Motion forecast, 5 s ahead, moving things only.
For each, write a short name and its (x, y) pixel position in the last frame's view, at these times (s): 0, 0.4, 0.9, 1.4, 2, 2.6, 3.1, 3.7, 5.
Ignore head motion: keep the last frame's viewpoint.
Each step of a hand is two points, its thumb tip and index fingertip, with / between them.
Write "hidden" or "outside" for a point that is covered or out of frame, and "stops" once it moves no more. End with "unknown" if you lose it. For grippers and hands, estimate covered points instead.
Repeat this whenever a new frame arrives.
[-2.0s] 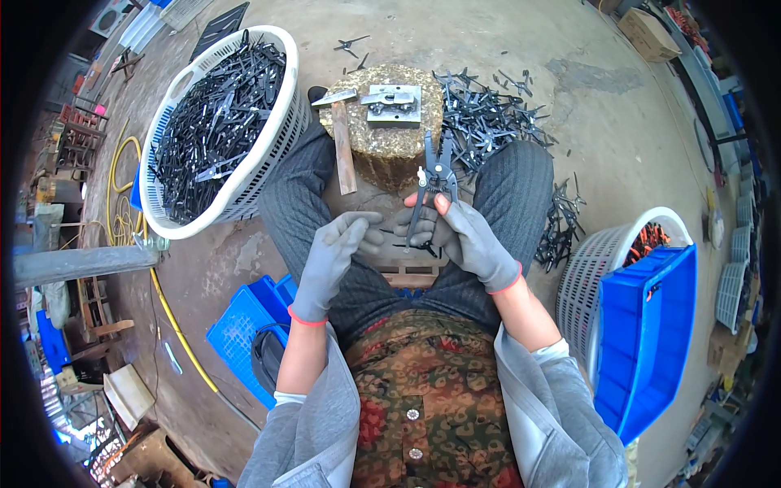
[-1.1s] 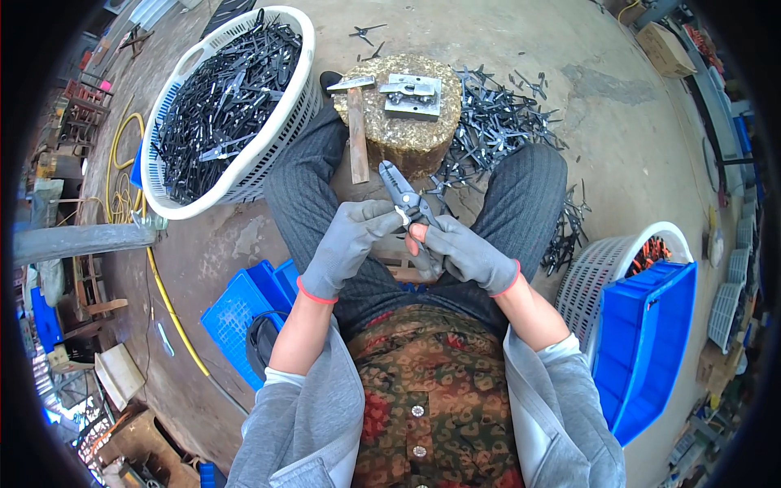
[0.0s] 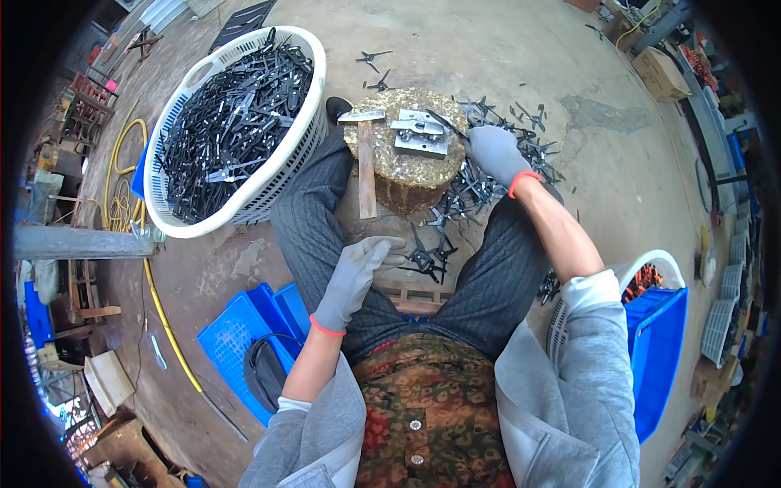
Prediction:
black wire stripper pliers: (459, 133) (440, 181) (406, 228) (399, 235) (476, 184) (456, 109) (463, 84) (447, 164) hidden
silver metal jig block: (421, 133) (421, 133) (421, 133) (421, 133) (424, 133) (435, 132) (437, 132) (428, 137) (428, 137)
left hand: (385, 240)/(401, 245) (382, 234)/(397, 233) (399, 245)/(416, 240) (393, 249)/(402, 244) (409, 148)/(410, 102) (432, 143)/(419, 133) (434, 143)/(421, 133) (395, 140)/(400, 136) (241, 169)/(240, 163)
right hand: (458, 143)/(471, 148) (444, 199)/(447, 227) (410, 257)/(419, 279) (400, 266)/(406, 287) (480, 195)/(474, 221) (450, 123)/(458, 143) (467, 99)/(477, 107) (447, 187)/(455, 211) (482, 203)/(459, 208)

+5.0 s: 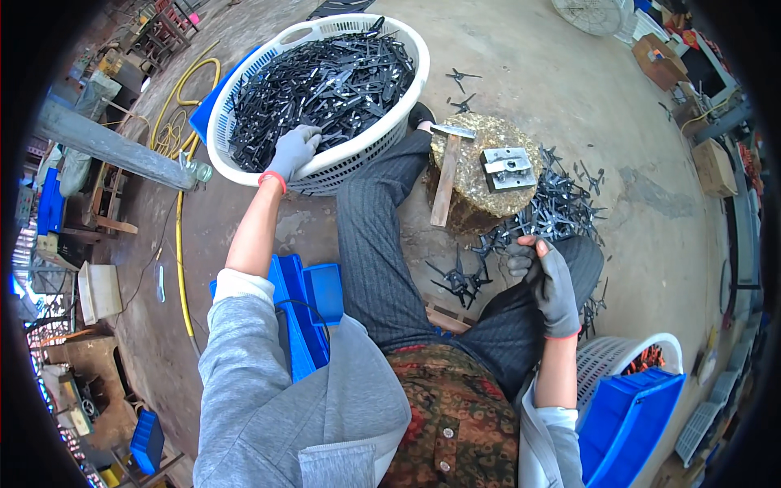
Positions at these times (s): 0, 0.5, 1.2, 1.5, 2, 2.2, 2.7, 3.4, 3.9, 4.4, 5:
black wire stripper pliers: hidden hidden hidden hidden hidden hidden hidden hidden hidden (564, 281) (579, 255)
left hand: (318, 138)/(317, 132) (291, 163)/(302, 162) (324, 139)/(342, 129) (323, 136)/(328, 132) (434, 252)/(446, 241) (452, 264)/(460, 257) (437, 261)/(440, 256) (439, 281)/(443, 279) (457, 279)/(460, 274) (495, 276)/(495, 274) (561, 295)/(563, 257)
right hand: (545, 243)/(522, 242) (552, 259)/(533, 256) (547, 265)/(529, 262) (601, 276)/(584, 266) (565, 298)/(563, 297) (510, 299)/(512, 296) (452, 293)/(449, 284) (553, 257)/(555, 250) (498, 283)/(498, 291) (558, 291)/(549, 291) (557, 298)/(555, 291)

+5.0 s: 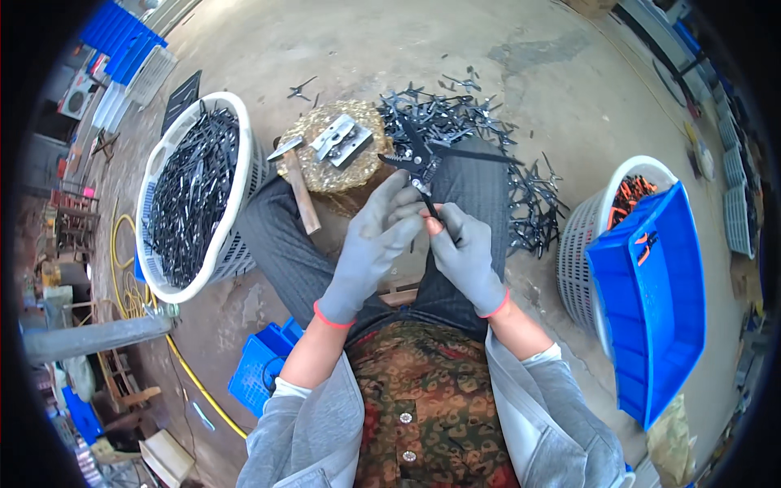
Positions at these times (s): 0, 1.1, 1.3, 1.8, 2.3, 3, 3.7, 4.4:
black wire stripper pliers: (421, 163) (377, 219) (391, 212) (397, 207) (388, 198) (367, 214) (359, 214) hidden
left hand: (415, 215)/(408, 178) (344, 239)/(370, 260) (361, 253)/(378, 274) (362, 249)/(375, 272) (382, 264)/(391, 282) (361, 229)/(378, 226) (354, 227)/(369, 219) (200, 263)/(201, 254)
right hand: (430, 218)/(428, 212) (393, 224)/(404, 250) (404, 217)/(409, 243) (404, 211)/(390, 229) (391, 214)/(374, 228) (370, 224)/(378, 250) (362, 230)/(374, 254) (436, 167)/(428, 176)

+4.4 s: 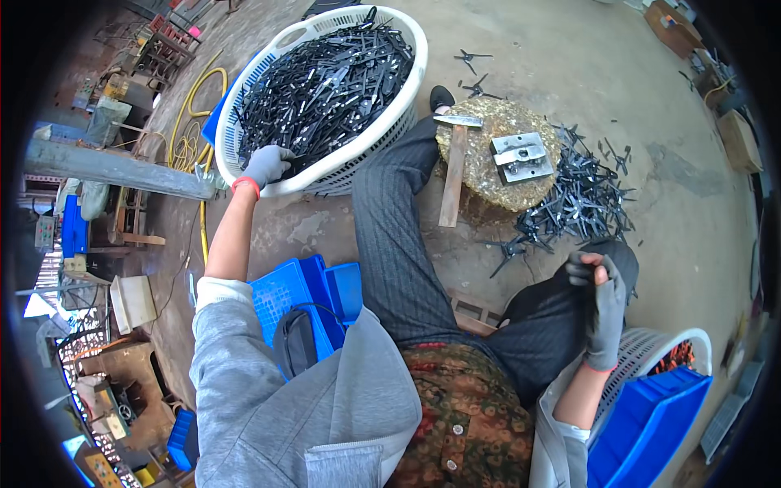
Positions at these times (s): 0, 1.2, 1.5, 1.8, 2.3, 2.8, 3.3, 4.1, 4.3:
black wire stripper pliers: hidden (581, 240) (606, 253) (628, 253) (520, 252) (543, 254) (542, 248) (502, 262) (500, 258)
left hand: (288, 166)/(293, 157) (430, 226)/(441, 214) (465, 234)/(475, 222) (542, 244)/(545, 228) (490, 239)/(495, 269) (492, 277)/(481, 309) (483, 282)/(477, 298) (493, 270)/(502, 278) (489, 275)/(504, 274)
right hand: (602, 265)/(584, 258) (580, 240)/(575, 238) (615, 267)/(610, 264) (627, 306)/(608, 309) (537, 309)/(519, 320) (554, 274)/(511, 260) (535, 262)/(508, 268) (498, 284)/(489, 311) (491, 282)/(480, 303)

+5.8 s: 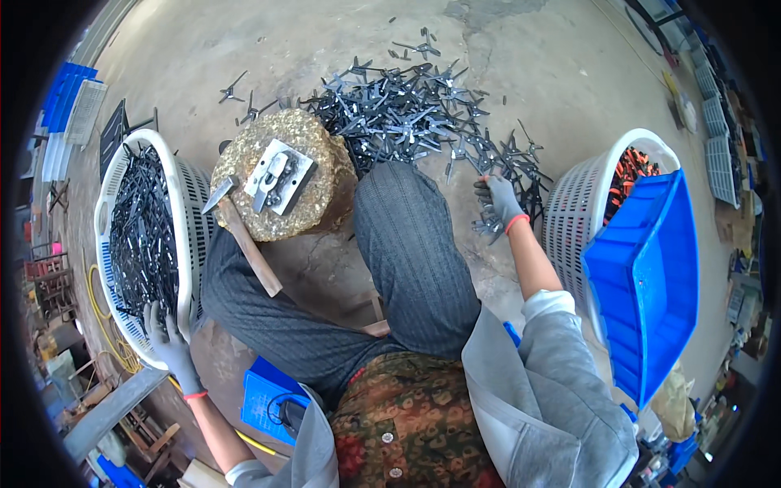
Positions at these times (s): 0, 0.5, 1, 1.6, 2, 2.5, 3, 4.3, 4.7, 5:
black wire stripper pliers: hidden (456, 160) (469, 150) (309, 251) (327, 271) (345, 256) (335, 256) (296, 302) hidden hidden
left hand: (164, 317)/(155, 303) (193, 323)/(189, 305) (254, 289)/(255, 265) (292, 268)/(320, 268) (296, 292)/(321, 285) (353, 308)/(373, 323) (304, 308)/(285, 274) (299, 315)/(323, 301) (154, 316)/(154, 307) (160, 313)/(159, 304)
right hand: (485, 175)/(479, 179) (448, 179)/(452, 185) (467, 174)/(464, 184) (373, 264)/(369, 276) (345, 291)/(330, 282) (346, 285)/(317, 288) (358, 263)/(324, 273) (307, 336)/(311, 344) (452, 179)/(420, 174) (476, 150)/(468, 151)

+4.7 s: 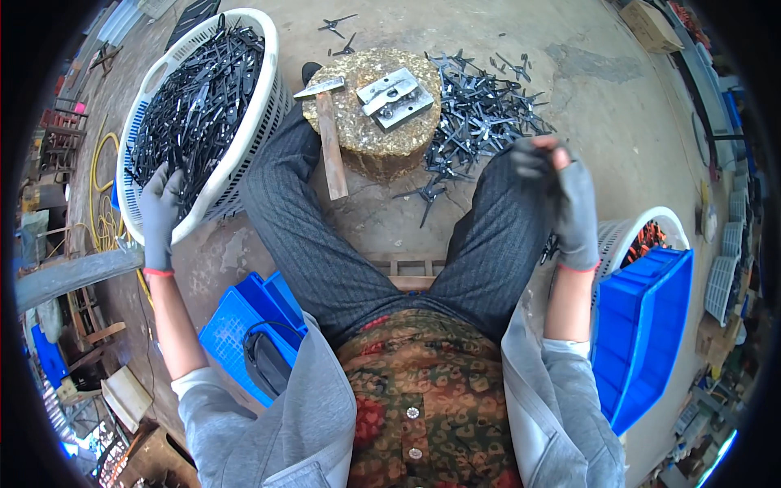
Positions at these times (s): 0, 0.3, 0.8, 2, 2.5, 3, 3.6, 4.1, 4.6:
black wire stripper pliers: hidden hidden hidden (462, 191) (436, 192) (416, 211) (394, 213) (179, 154) hidden
left hand: (179, 175)/(182, 168) (172, 188)/(174, 179) (194, 219)/(194, 212) (414, 233)/(421, 256) (418, 262)/(418, 266) (409, 237)/(413, 217) (394, 230)/(404, 225) (188, 159)/(192, 144) (172, 198)/(167, 187)
right hand: (565, 156)/(533, 147) (545, 164)/(537, 163) (460, 185)/(460, 184) (492, 222)/(471, 242) (445, 203)/(414, 218) (428, 228)/(410, 251) (398, 240)/(397, 263) (481, 190)/(468, 180) (536, 173)/(535, 171)

